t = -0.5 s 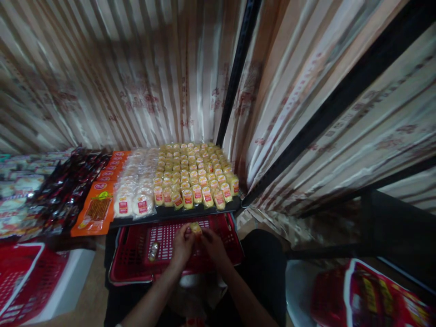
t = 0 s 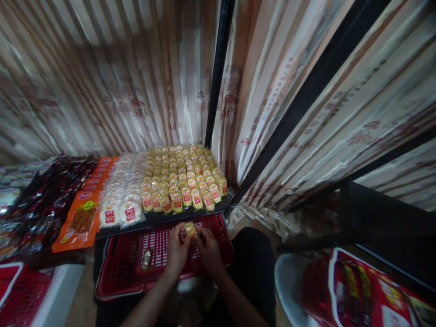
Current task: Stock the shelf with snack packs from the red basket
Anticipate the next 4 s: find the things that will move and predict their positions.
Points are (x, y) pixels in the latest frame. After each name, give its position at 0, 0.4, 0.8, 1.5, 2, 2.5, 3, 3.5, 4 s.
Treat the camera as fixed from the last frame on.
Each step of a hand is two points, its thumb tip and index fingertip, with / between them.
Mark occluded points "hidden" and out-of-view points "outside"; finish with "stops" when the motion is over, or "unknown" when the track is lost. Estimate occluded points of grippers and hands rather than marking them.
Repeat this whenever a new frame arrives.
small yellow snack pack with red label: (190, 230) (196, 225) (196, 222) (182, 208) (184, 204) (187, 200) stops
left hand: (187, 234)/(186, 225) (191, 229)/(190, 219) (192, 225)/(190, 214) (185, 208)/(184, 200) (182, 207)/(180, 198) (185, 204)/(182, 194) (186, 207)/(185, 195) (188, 212)/(189, 201) (186, 220)/(190, 206)
right hand: (197, 235)/(194, 228) (200, 232)/(199, 221) (199, 231)/(201, 216) (204, 216)/(202, 201) (200, 206)/(204, 192) stops

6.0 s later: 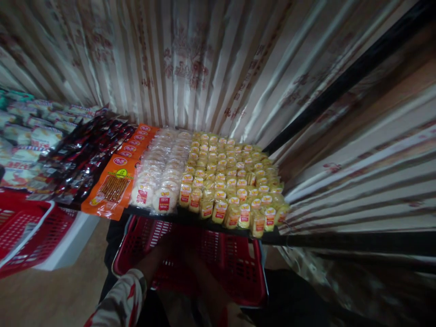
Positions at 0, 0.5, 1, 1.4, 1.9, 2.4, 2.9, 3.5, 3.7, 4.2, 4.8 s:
small yellow snack pack with red label: hidden hidden hidden (214, 261) (228, 273) (253, 276) (266, 261) (265, 242) (266, 241) (266, 245) (285, 246)

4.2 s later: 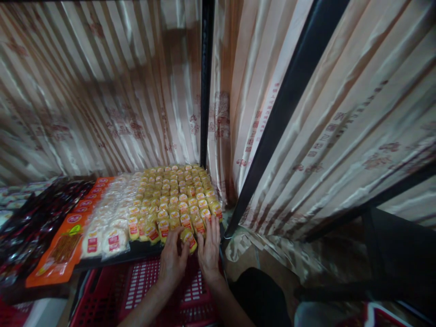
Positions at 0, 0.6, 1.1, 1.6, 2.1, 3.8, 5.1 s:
small yellow snack pack with red label: (189, 240) (195, 233) (200, 227) (205, 226) stops
left hand: (187, 240)/(184, 230) (191, 235)/(190, 224) (191, 212)/(195, 207) (190, 189)/(189, 187) (190, 190)/(191, 188) (184, 186)/(188, 187) (191, 183)/(188, 182)
right hand: (201, 234)/(208, 218) (196, 242)/(200, 223) (204, 234)/(205, 220) (201, 230)/(213, 216) stops

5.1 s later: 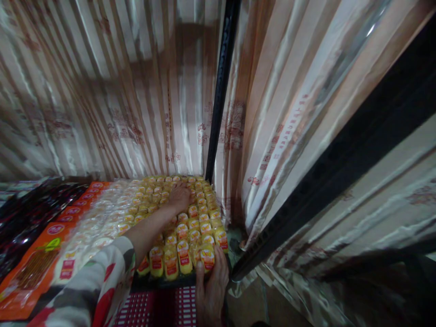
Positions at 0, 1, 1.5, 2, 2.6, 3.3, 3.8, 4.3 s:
left hand: (192, 199)/(189, 198) (191, 198)/(191, 192) (188, 194)/(187, 189) (194, 193)/(197, 185) (179, 186)/(183, 183) (185, 187)/(188, 187) (187, 186)/(190, 186) (188, 191)/(188, 190)

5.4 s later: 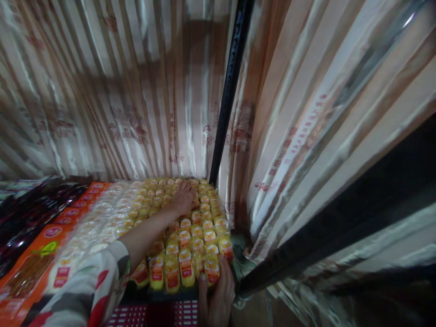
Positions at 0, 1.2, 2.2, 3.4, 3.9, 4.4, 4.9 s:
small yellow snack pack with red label: (212, 271) (212, 270) (212, 270) (213, 266) (194, 212) (194, 212) (197, 216)
left hand: (197, 204)/(195, 195) (197, 212)/(195, 210) (196, 208)/(196, 200) (213, 276)/(217, 266) (193, 211)/(197, 200) (194, 210)/(199, 204) (198, 220)/(200, 214)

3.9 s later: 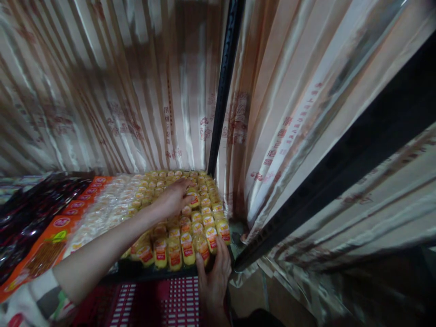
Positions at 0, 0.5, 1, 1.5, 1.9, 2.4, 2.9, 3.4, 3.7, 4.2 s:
left hand: (191, 198)/(195, 188) (193, 198)/(197, 192) (197, 207)/(199, 202) (195, 204)/(196, 208) (202, 198)/(200, 186) (207, 199)/(199, 189) (205, 196)/(198, 186) (199, 318)/(196, 284) outside/(189, 295) outside/(179, 294)
right hand: (200, 255)/(216, 239) (200, 255)/(215, 239) (200, 254)/(215, 239) (200, 254)/(214, 239) (201, 254)/(214, 239) (200, 253)/(214, 238) (200, 254)/(215, 239) (202, 258)/(215, 240) (205, 256)/(218, 236) (209, 244)/(225, 229)

